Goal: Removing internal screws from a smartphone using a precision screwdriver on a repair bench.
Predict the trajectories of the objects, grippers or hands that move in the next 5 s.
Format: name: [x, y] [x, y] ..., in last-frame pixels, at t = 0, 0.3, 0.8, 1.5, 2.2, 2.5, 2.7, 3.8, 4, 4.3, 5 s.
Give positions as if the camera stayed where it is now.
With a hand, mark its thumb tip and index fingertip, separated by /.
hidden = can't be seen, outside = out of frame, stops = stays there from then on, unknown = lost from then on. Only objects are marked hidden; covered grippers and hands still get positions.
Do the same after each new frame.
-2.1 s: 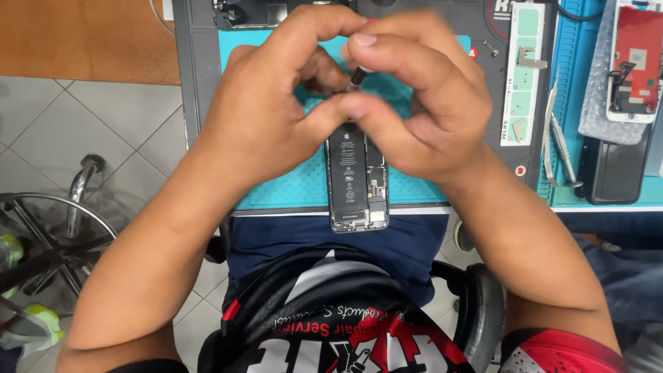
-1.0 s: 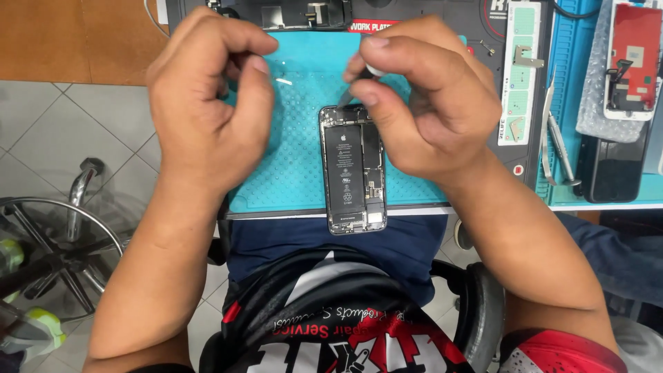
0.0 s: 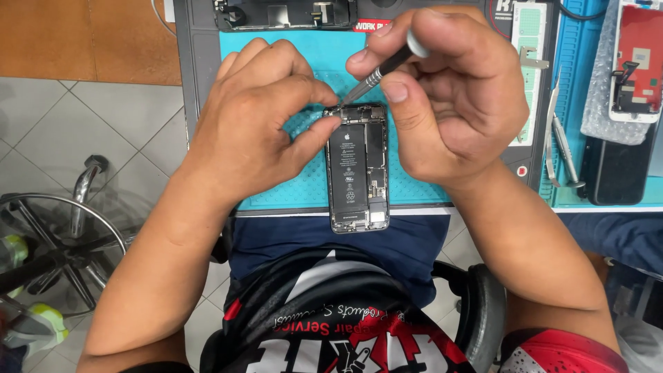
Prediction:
precision screwdriver with black and silver handle: [380, 73] [409, 52] [416, 46] [415, 48] [413, 49] [414, 48] [413, 50] [394, 160] [375, 177] [360, 164] [357, 162]
left hand: [338, 124]/[331, 103] [300, 74]/[295, 70] [264, 56]/[252, 71] [264, 57]/[253, 72] [262, 65]/[246, 80] [273, 63]/[255, 77] [260, 66]/[246, 84] [324, 128]/[326, 97] [331, 133]/[328, 98] stops
right hand: [398, 75]/[429, 25] [426, 52]/[484, 5] [431, 45]/outside [428, 51]/[486, 7] [423, 52]/[483, 5] [423, 52]/[483, 6] [423, 55]/[482, 6] [392, 174]/[413, 150] [374, 186]/[378, 148] [361, 179]/[360, 148] [361, 175]/[358, 145]

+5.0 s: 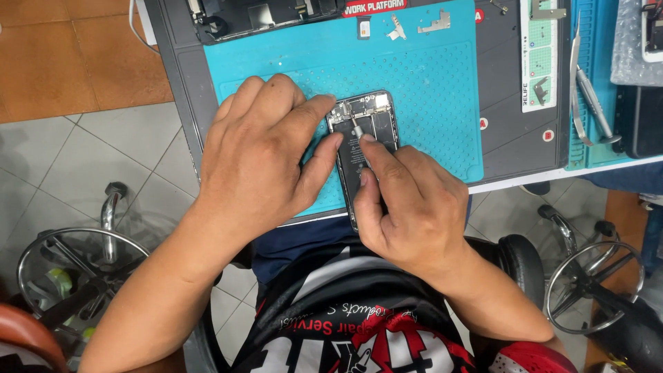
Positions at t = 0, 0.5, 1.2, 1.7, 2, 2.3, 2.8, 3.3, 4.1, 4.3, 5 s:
right hand: [374, 171]/[366, 141] [362, 158]/[384, 183] [350, 158]/[384, 179] [353, 156]/[387, 181] [361, 156]/[387, 180] [363, 156]/[386, 184] [366, 156]/[389, 184] [364, 158]/[388, 180] [367, 158]/[391, 182] [360, 162]/[383, 160] [379, 167]/[373, 158]

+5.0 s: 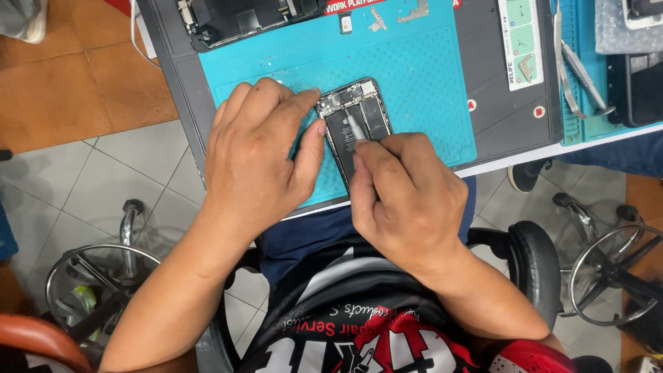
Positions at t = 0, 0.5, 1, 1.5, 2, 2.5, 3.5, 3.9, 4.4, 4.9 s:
precision screwdriver with black and silver handle: [362, 141] [353, 54] [331, 32] [334, 32] outside [403, 42] hidden hidden [354, 73] [374, 49]
small metal bracket: hidden hidden hidden hidden hidden hidden hidden hidden [323, 97] [245, 62]
left hand: [320, 122]/[317, 93] [252, 97]/[258, 95] [267, 82]/[251, 45] [270, 81]/[260, 46] [266, 78]/[261, 41] [258, 78]/[249, 38] [333, 117]/[310, 97] [330, 112]/[314, 98] [322, 104]/[318, 104] [234, 62]/[231, 66]
right hand: [369, 152]/[362, 144] [348, 57]/[339, 44] [326, 34]/[315, 24] [327, 35]/[316, 26] outside [422, 51]/[382, 42] [351, 82]/[353, 78] [351, 82]/[349, 78] [361, 70]/[354, 66] [367, 54]/[358, 46]

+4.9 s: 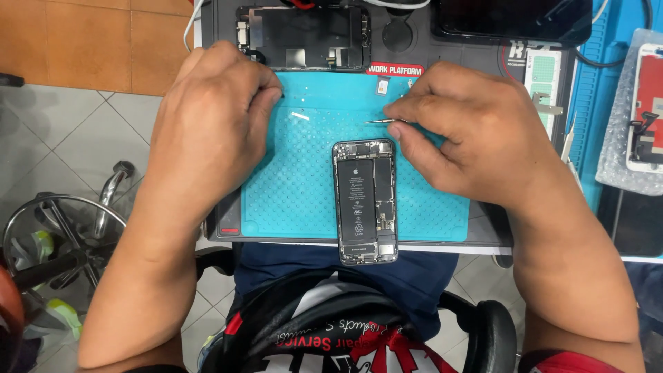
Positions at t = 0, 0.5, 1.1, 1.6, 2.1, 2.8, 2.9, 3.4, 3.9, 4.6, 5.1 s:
precision screwdriver with black and silver handle: [402, 121] [437, 82] [436, 103] [446, 116] [425, 130] [423, 131] [422, 131] [421, 131] [423, 128] [449, 101] [445, 103]
left hand: [272, 90]/[268, 93] [271, 106]/[277, 107] [330, 176]/[333, 162] [349, 163]/[347, 160] [353, 159]/[344, 164] [339, 168]/[355, 144] [344, 172]/[356, 148] [343, 174]/[355, 156] [349, 156]/[347, 165] [352, 156]/[362, 182] [337, 166]/[347, 176]
right hand: [394, 123]/[388, 113] [426, 84]/[421, 62] [430, 112]/[421, 91] [422, 124]/[418, 104] [397, 149]/[397, 140] [396, 148]/[401, 144] [396, 149]/[399, 144] [396, 150]/[398, 142] [404, 147]/[392, 127] [438, 115]/[419, 103] [433, 115]/[416, 104]

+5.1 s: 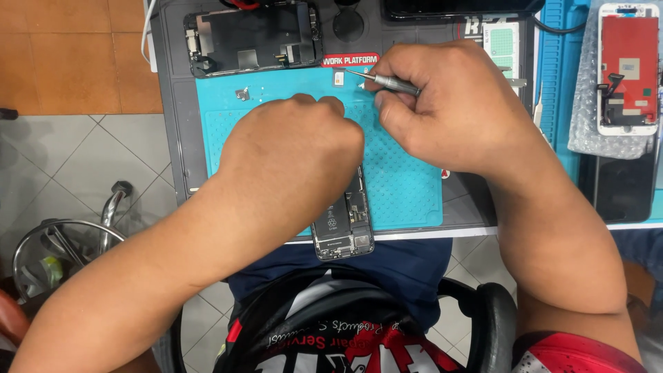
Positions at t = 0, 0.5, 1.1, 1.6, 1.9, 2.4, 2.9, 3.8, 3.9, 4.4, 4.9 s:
precision screwdriver with black and silver handle: [401, 85] [401, 88] [400, 93] [403, 93] [402, 94] [401, 97] [401, 89] [380, 88] [352, 84] [314, 107] [305, 124]
left hand: [306, 161]/[316, 169] [310, 154]/[324, 168] [323, 144]/[296, 161] [301, 161]/[313, 169] [307, 161]/[320, 171] [309, 154]/[325, 162] [294, 138]/[309, 125] [262, 150]/[273, 147] [261, 150]/[273, 142] [270, 162]/[281, 159] [272, 159]/[289, 152]
right hand: [389, 99]/[374, 90] [388, 102]/[379, 94] [385, 106]/[378, 93] [383, 100]/[374, 74] [383, 101]/[373, 84] [382, 103]/[372, 86] [393, 107]/[378, 80] [359, 103]/[364, 65] [335, 86]/[338, 70] [318, 123]/[335, 74] [295, 145]/[316, 107]

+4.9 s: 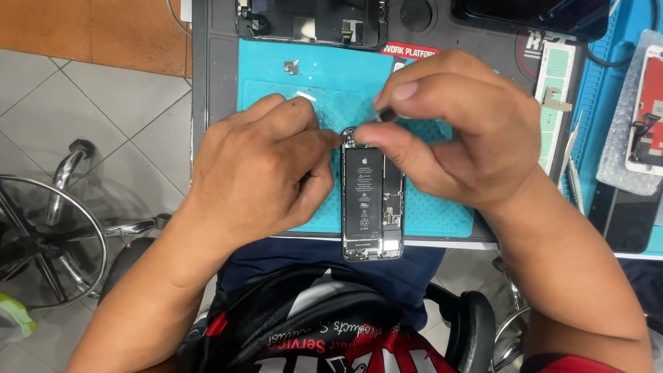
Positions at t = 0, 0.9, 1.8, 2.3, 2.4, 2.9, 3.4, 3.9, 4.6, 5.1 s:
precision screwdriver with black and silver handle: [381, 117] [379, 119] [383, 115] [396, 109] [395, 108] [396, 114] [457, 73] [466, 70] [475, 71] [475, 71]
left hand: [317, 148]/[335, 143] [314, 149]/[330, 147] [322, 147]/[334, 138] [333, 148]/[331, 136] [333, 147]/[330, 137] [343, 151]/[333, 135] [319, 133]/[300, 145] [278, 98]/[270, 93] [267, 119]/[291, 95] [242, 112]/[259, 76]
right hand: [359, 138]/[406, 101] [393, 125]/[392, 112] [377, 132]/[416, 94] [422, 105]/[447, 71] [414, 106]/[440, 68] [419, 114]/[449, 76] [484, 63]/[551, 33] [492, 60]/[553, 30] [501, 59]/[568, 36] [501, 59]/[571, 32]

